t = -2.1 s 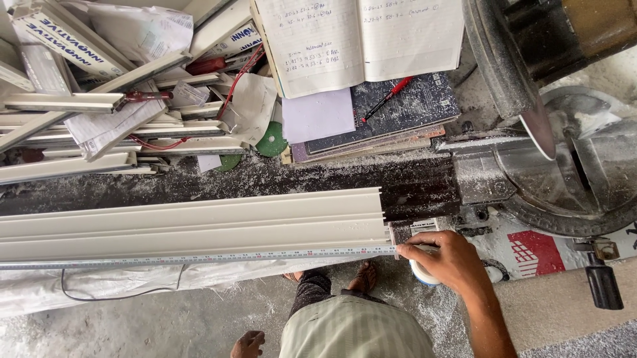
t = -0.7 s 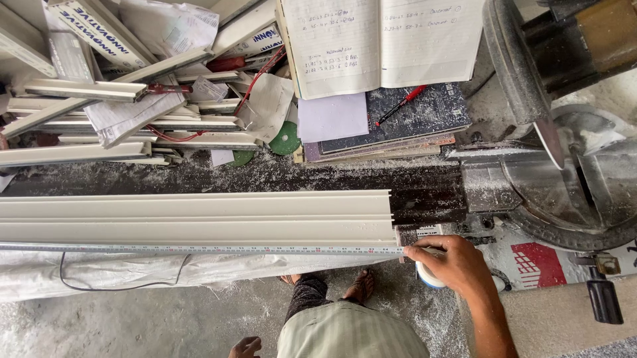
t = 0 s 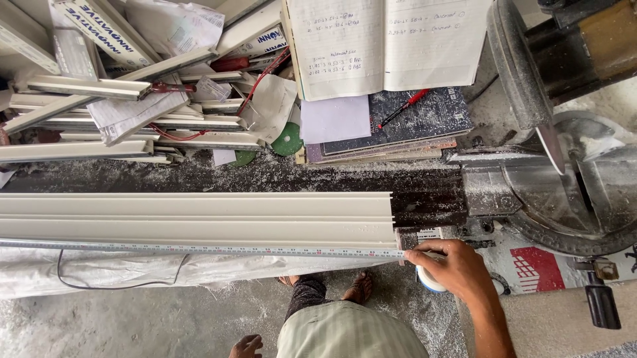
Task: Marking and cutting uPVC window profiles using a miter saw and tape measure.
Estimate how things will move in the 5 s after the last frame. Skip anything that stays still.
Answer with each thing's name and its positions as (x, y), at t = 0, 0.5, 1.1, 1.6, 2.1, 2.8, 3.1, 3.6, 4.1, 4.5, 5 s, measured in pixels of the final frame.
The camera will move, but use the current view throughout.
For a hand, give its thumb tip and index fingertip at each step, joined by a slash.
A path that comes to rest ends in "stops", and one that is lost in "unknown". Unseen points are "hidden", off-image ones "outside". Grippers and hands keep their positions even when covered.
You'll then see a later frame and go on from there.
white and blue tape measure: (431, 278) (430, 296) (370, 318) (318, 292) (338, 112) (336, 98) stops
long white uPVC profile: (197, 220) (197, 220) (197, 220) (197, 220) (197, 220) (164, 246) (177, 255) (236, 225) (284, 198) (295, 192) (332, 182)
thin dark marking pen: hidden hidden hidden hidden (315, 133) (323, 122) stops
left hand: (260, 331)/(259, 334) (198, 300)/(230, 272) (188, 291)/(201, 281) (221, 271)/(229, 258) (167, 245)/(140, 262) (175, 262)/(185, 267) (137, 251)/(162, 248) (212, 263)/(206, 210) (266, 236)/(286, 191) (288, 231)/(299, 186) (437, 215)/(442, 168)
right hand: (412, 260)/(419, 255) (403, 282)/(402, 283) (346, 301)/(352, 300) (301, 269)/(292, 268) (326, 118)/(349, 95) (321, 242)/(330, 230) (307, 276)/(306, 231) (356, 246)/(364, 229) (458, 202)/(508, 206) (474, 196)/(520, 207) (485, 203)/(519, 202)

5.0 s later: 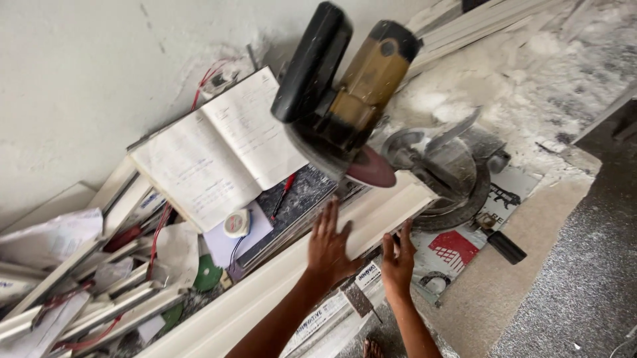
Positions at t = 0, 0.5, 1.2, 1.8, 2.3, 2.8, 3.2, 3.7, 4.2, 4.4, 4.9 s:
long white uPVC profile: (284, 278) (309, 257) (307, 264) (305, 263) (263, 289) (256, 282) (244, 293) (241, 296) (235, 298) stops
black and yellow miter saw: (343, 109) (343, 109) (343, 109) (343, 109) (368, 113) (391, 116) (446, 112) (451, 114) (451, 118) (452, 118) (459, 123)
left hand: (363, 262)/(347, 224) (392, 236)/(372, 207) (394, 229)/(374, 206) (402, 226)/(379, 195) (414, 222)/(389, 198) (418, 221)/(393, 193) (418, 222)/(390, 178) (419, 220)/(393, 178) (415, 221)/(383, 185) (416, 219)/(383, 179) (419, 221)/(382, 177)
right hand: (386, 235)/(410, 219) (395, 235)/(411, 219) (395, 224)/(414, 215) (407, 227)/(416, 214) unknown

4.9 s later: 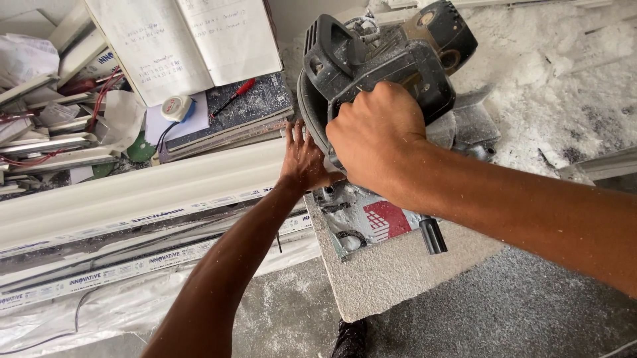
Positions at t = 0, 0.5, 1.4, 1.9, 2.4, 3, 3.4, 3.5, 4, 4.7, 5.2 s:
long white uPVC profile: (159, 191) (162, 192) (165, 192) (162, 194) (158, 196) (158, 196) (159, 196) (158, 194) (157, 194) (144, 193) (159, 191)
black and yellow miter saw: (386, 74) (390, 77) (391, 86) (392, 97) (391, 110) (390, 118) (392, 121) (394, 121) (390, 89) (341, 26) (362, 59)
left hand: (348, 181)/(329, 125) (345, 177)/(319, 159) (345, 179)/(324, 149) (341, 180)/(330, 140) (341, 181)/(327, 141) (341, 181)/(327, 142) (341, 180)/(326, 141) (341, 180)/(326, 141) (342, 179)/(328, 137) (337, 178)/(328, 127) (341, 176)/(318, 155)
right hand: (367, 168)/(382, 144) (387, 159)/(398, 152) (396, 170)/(406, 159) (402, 169)/(412, 168) (405, 169)/(414, 169) (409, 174)/(417, 173) (409, 181)/(417, 167) (412, 178)/(421, 166) (389, 163)/(410, 153) (276, 91)/(293, 58) (353, 142)/(360, 133)

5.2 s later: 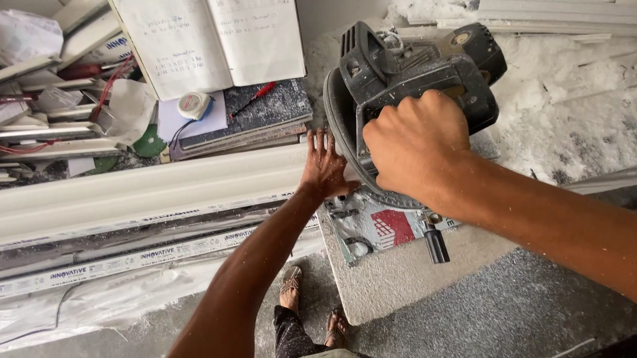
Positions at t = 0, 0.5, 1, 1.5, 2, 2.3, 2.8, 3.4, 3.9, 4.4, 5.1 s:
long white uPVC profile: (179, 189) (191, 191) (197, 192) (190, 189) (164, 195) (140, 197) (115, 216) (81, 279) (47, 272) outside outside
black and yellow miter saw: (408, 82) (422, 101) (432, 126) (423, 93) (364, 44) (319, 6) (326, 6) (326, 6) (326, 6) (326, 6) hidden
left hand: (361, 186)/(338, 163) (363, 189)/(354, 149) (365, 189)/(352, 152) (363, 185)/(349, 150) (355, 188)/(344, 158) (284, 204)/(272, 170) (204, 223)/(185, 188) (150, 307)/(133, 261) outside unknown
right hand: (405, 164)/(414, 156) (427, 178)/(434, 179) (446, 193)/(448, 185) (414, 165)/(425, 156) unknown

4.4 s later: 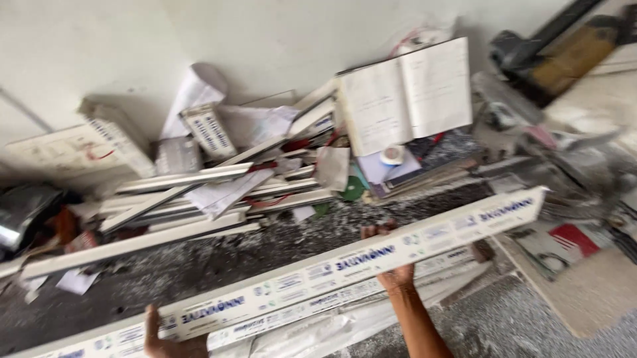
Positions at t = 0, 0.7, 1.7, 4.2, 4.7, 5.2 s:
white and blue tape measure: (392, 155) (392, 155) (396, 170) hidden (332, 272) (475, 248)
long white uPVC profile: (269, 290) (248, 329) (245, 323) stops
right hand: (401, 236)/(384, 226) (448, 255)/(445, 260) (383, 181)/(389, 174) unknown

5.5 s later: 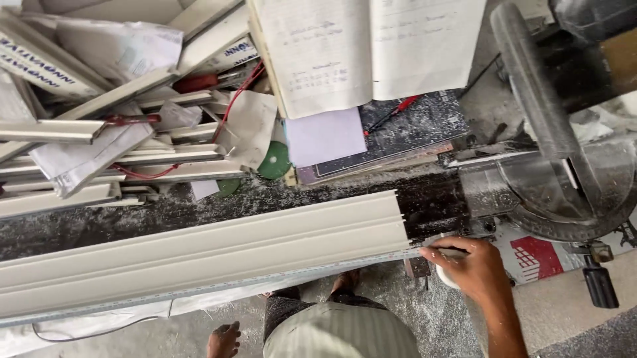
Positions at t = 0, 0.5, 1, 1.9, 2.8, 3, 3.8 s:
white and blue tape measure: (448, 273) (451, 271) (449, 269) (449, 270) (461, 295) (456, 300) (409, 324)
thin dark marking pen: (448, 249) (448, 246) (445, 243) (446, 243) (456, 266) (447, 276) (398, 303)
left hand: (238, 320)/(239, 327) (240, 313)/(241, 322) (241, 324)/(242, 333) (243, 324)/(244, 332) (160, 311)/(180, 290) (123, 340)/(152, 299) (201, 324)/(213, 315)
right hand: (426, 256)/(434, 249) (428, 254)/(432, 250) (423, 250)/(432, 250) (427, 250)/(433, 247) (432, 274)/(434, 269) (423, 290)/(425, 286) (377, 319)/(383, 314)

